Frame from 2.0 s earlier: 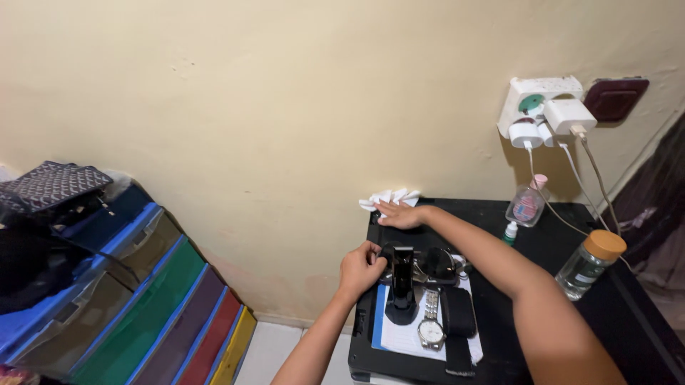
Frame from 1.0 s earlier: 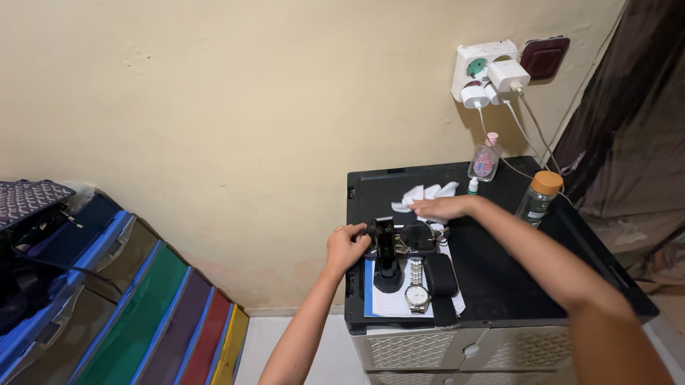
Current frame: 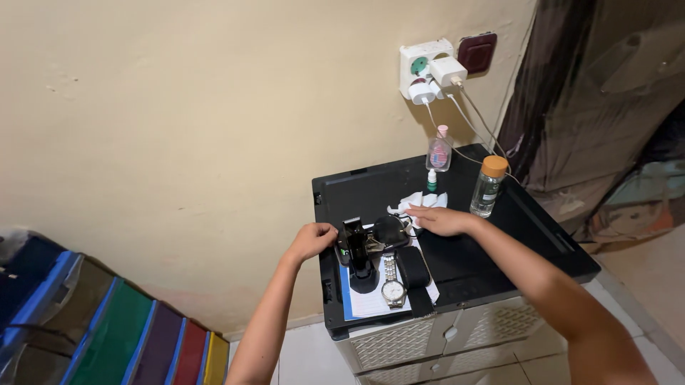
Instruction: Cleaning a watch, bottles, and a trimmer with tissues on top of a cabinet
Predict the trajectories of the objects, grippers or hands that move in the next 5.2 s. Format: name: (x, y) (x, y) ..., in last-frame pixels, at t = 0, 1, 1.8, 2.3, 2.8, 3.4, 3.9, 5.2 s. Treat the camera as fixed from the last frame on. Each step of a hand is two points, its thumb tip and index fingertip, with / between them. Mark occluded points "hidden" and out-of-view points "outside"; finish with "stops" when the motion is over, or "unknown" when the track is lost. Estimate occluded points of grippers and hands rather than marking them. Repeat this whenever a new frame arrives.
white tissue: (420, 203) (431, 204) (461, 226) (553, 237) (549, 200) (487, 200) (463, 166) (486, 206)
clear bottle with orange cap: (488, 186) (488, 186) (488, 186) (488, 186) (487, 186) (468, 221) stops
baby oil bottle with pink cap: (439, 151) (439, 151) (439, 151) (439, 151) (439, 151) (439, 151) (439, 151) (460, 190)
left hand: (334, 233)/(337, 240) (336, 235)/(337, 237) (336, 242)/(340, 236) (485, 228)/(462, 211) (498, 194)/(473, 178) (479, 239)/(459, 211) (421, 191)/(411, 178) (444, 227)/(435, 220)
right hand: (416, 221)/(403, 211) (431, 221)/(414, 210) (467, 247)/(449, 232) (565, 259)/(534, 246) (561, 216)/(539, 203) (482, 224)/(461, 223) (464, 178)/(453, 174) (468, 204)/(474, 199)

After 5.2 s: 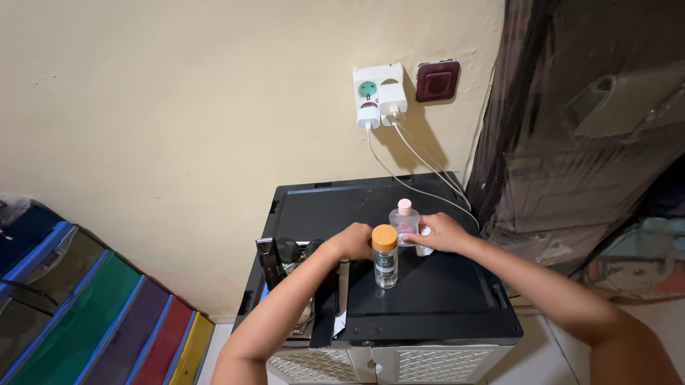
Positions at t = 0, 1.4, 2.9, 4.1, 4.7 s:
white tissue: (424, 244) (366, 197) (408, 175) (407, 182) (450, 170)
left hand: (379, 258)/(376, 249) (337, 209)/(318, 203) (336, 210)/(316, 202) (330, 213)/(315, 203) (336, 211)/(318, 203)
right hand: (404, 239)/(415, 235) (370, 213)/(355, 208) (408, 185)/(398, 181) (417, 198)/(399, 190) (441, 180)/(443, 178)

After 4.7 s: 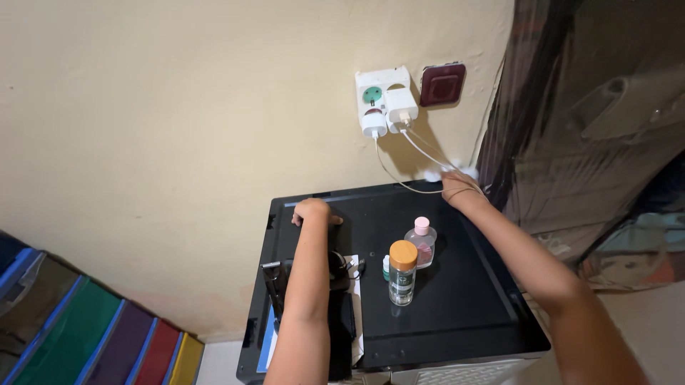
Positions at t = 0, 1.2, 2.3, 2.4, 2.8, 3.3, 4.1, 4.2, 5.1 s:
white tissue: (449, 173) (439, 174) (433, 204) (436, 212) (410, 181) (353, 193) (411, 183) (426, 180) (412, 207)
left hand: (337, 222)/(315, 214) (337, 226)/(313, 214) (337, 227)/(312, 215) (338, 227)/(313, 214) (332, 226)/(313, 215) (322, 226)/(311, 218) (336, 228)/(312, 216) (335, 225)/(313, 216) (366, 215)/(382, 202)
right hand: (441, 184)/(442, 182) (440, 186)/(430, 175) (456, 213)/(442, 213) (460, 219)/(446, 221) (431, 197)/(411, 190) (352, 209)/(334, 209) (423, 192)/(403, 187) (432, 193)/(415, 185) (412, 230)/(397, 217)

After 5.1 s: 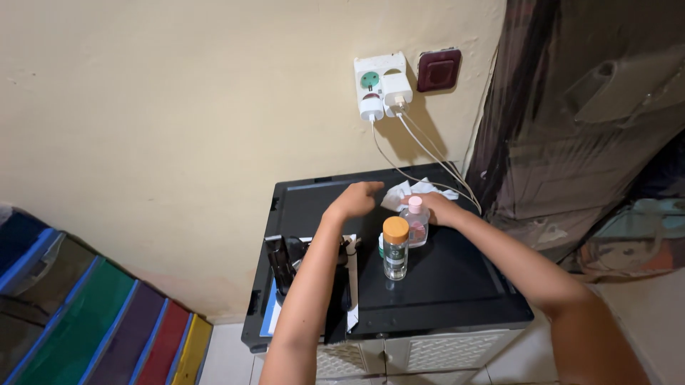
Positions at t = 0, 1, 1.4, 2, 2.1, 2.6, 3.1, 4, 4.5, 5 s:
white tissue: (413, 191) (398, 187) (386, 187) (427, 176) (425, 167) (421, 169) (427, 180) (411, 194) (399, 203) (454, 235)
left hand: (368, 197)/(383, 186) (391, 191)/(391, 183) (388, 203)/(400, 204) (365, 213)/(361, 209) (366, 213)/(362, 210) (362, 214)/(362, 211) (364, 216)/(361, 213) (364, 211)/(363, 208) stops
right hand: (413, 214)/(399, 201) (409, 185)/(396, 180) (393, 191)/(380, 175) (434, 181)/(418, 177) (432, 174)/(420, 169) (431, 182)/(418, 169) (440, 187)/(418, 184) (419, 210)/(407, 200) (407, 221)/(401, 219) (473, 241)/(450, 244)

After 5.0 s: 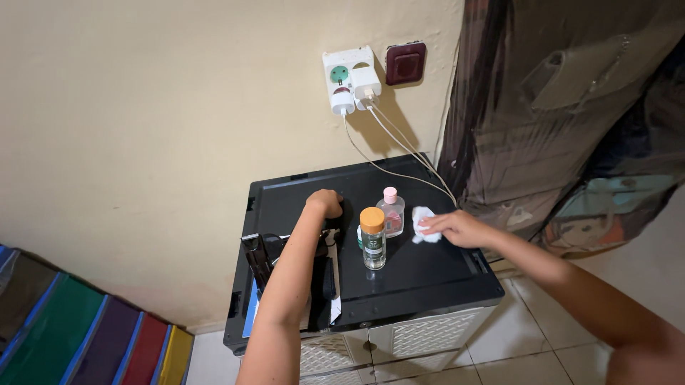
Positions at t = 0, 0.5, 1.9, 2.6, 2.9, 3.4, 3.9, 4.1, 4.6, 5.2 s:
white tissue: (424, 225) (451, 207) (440, 228) (349, 194) (360, 206) (407, 276) (467, 234) (424, 265) (367, 225) (352, 219)
clear bottle with orange cap: (372, 238) (372, 238) (407, 203) stops
baby oil bottle with pink cap: (391, 213) (391, 213) (426, 195) stops
left hand: (337, 209)/(340, 204) (339, 209)/(341, 204) (415, 230)/(408, 204) (335, 224)/(333, 200) (342, 229)/(344, 207) (396, 265)/(389, 255) (417, 261)/(401, 246) (405, 269)/(404, 251) (375, 291)/(382, 273) (285, 257)/(292, 253)
right hand: (442, 229)/(421, 233) (473, 212)/(449, 212) (418, 215)/(434, 205) (353, 204)/(346, 200) (364, 225)/(359, 226) (413, 285)/(391, 291) (486, 247)/(465, 245) (440, 282)/(415, 284) (377, 237)/(359, 235) (358, 231)/(343, 228)

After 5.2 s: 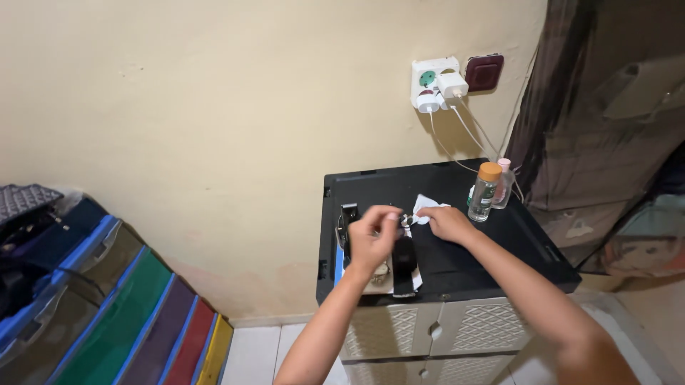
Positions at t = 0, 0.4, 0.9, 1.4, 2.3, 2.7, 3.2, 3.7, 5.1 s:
white tissue: (426, 207) (400, 176) (407, 62) (440, 49) (440, 37) (453, 47) (418, 49) (471, 38) (401, 94)
left hand: (394, 216)/(403, 212) (313, 182)/(321, 178) (337, 166)/(341, 165) (347, 180)/(352, 180) (344, 185)/(350, 186) (356, 191)/(360, 192) (361, 99)/(368, 92) (376, 97)/(384, 67) (371, 117)/(376, 80)
right hand: (432, 218)/(416, 216) (413, 179)/(402, 179) (416, 83)/(401, 85) (449, 68)/(431, 65) (438, 52)/(425, 46) (449, 63)/(442, 63) (420, 64)/(410, 65) (475, 44)/(464, 40) (392, 115)/(397, 114)

